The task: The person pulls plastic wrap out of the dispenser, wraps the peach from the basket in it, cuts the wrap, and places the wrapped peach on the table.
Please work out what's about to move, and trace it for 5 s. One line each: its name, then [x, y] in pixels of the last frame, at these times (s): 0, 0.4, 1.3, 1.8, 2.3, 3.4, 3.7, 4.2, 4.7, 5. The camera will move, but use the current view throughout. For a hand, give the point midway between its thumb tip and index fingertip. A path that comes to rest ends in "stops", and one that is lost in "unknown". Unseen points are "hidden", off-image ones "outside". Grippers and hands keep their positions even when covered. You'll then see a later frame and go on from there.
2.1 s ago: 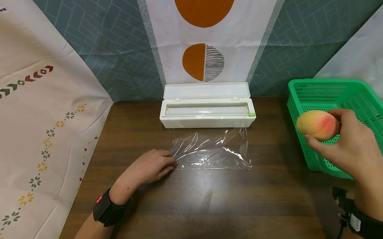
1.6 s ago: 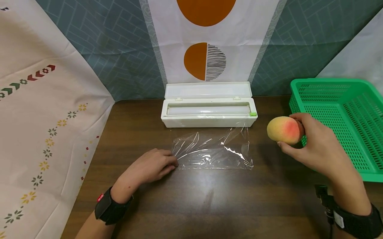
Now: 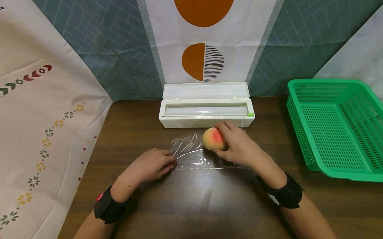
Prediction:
yellow and red peach: [214, 139] [208, 141] stops
left hand: [172, 167] [172, 169] [173, 170] [173, 170] [172, 169] [173, 169] [173, 168] [175, 161] [181, 159] [183, 158]
right hand: [213, 140] [207, 143] [204, 144] [204, 143] [216, 146] [231, 170] [231, 167] [231, 157] [227, 153] [225, 154]

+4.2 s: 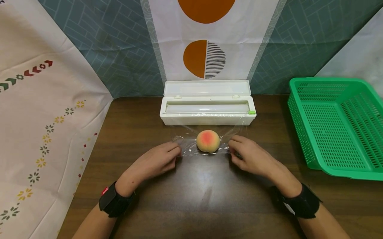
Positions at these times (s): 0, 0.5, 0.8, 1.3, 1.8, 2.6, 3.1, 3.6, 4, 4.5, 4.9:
clear plastic wrap sheet: [208, 146] [208, 143] [208, 143] [208, 142] [207, 142] [207, 140] [208, 139] stops
left hand: [175, 158] [182, 156] [184, 155] [191, 155] [194, 153] [200, 142] [200, 140] [200, 139] [202, 137] [202, 140] [202, 141]
right hand: [231, 155] [228, 151] [226, 152] [218, 153] [214, 150] [212, 142] [212, 140] [212, 139] [212, 137] [212, 133] [212, 132]

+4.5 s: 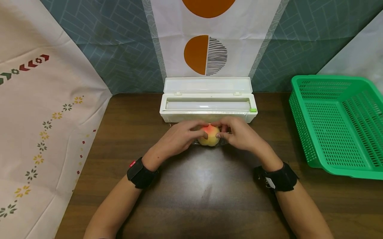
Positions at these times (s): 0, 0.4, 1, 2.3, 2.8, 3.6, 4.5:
yellow and red peach: [209, 135] [210, 135] [211, 133] [211, 131] [211, 131] [210, 128] [209, 128]
clear plastic wrap sheet: [209, 135] [210, 135] [211, 133] [212, 131] [212, 131] [210, 128] [209, 128]
right hand: [213, 131] [212, 130] [213, 127] [214, 124] [214, 123] [211, 133] [211, 133]

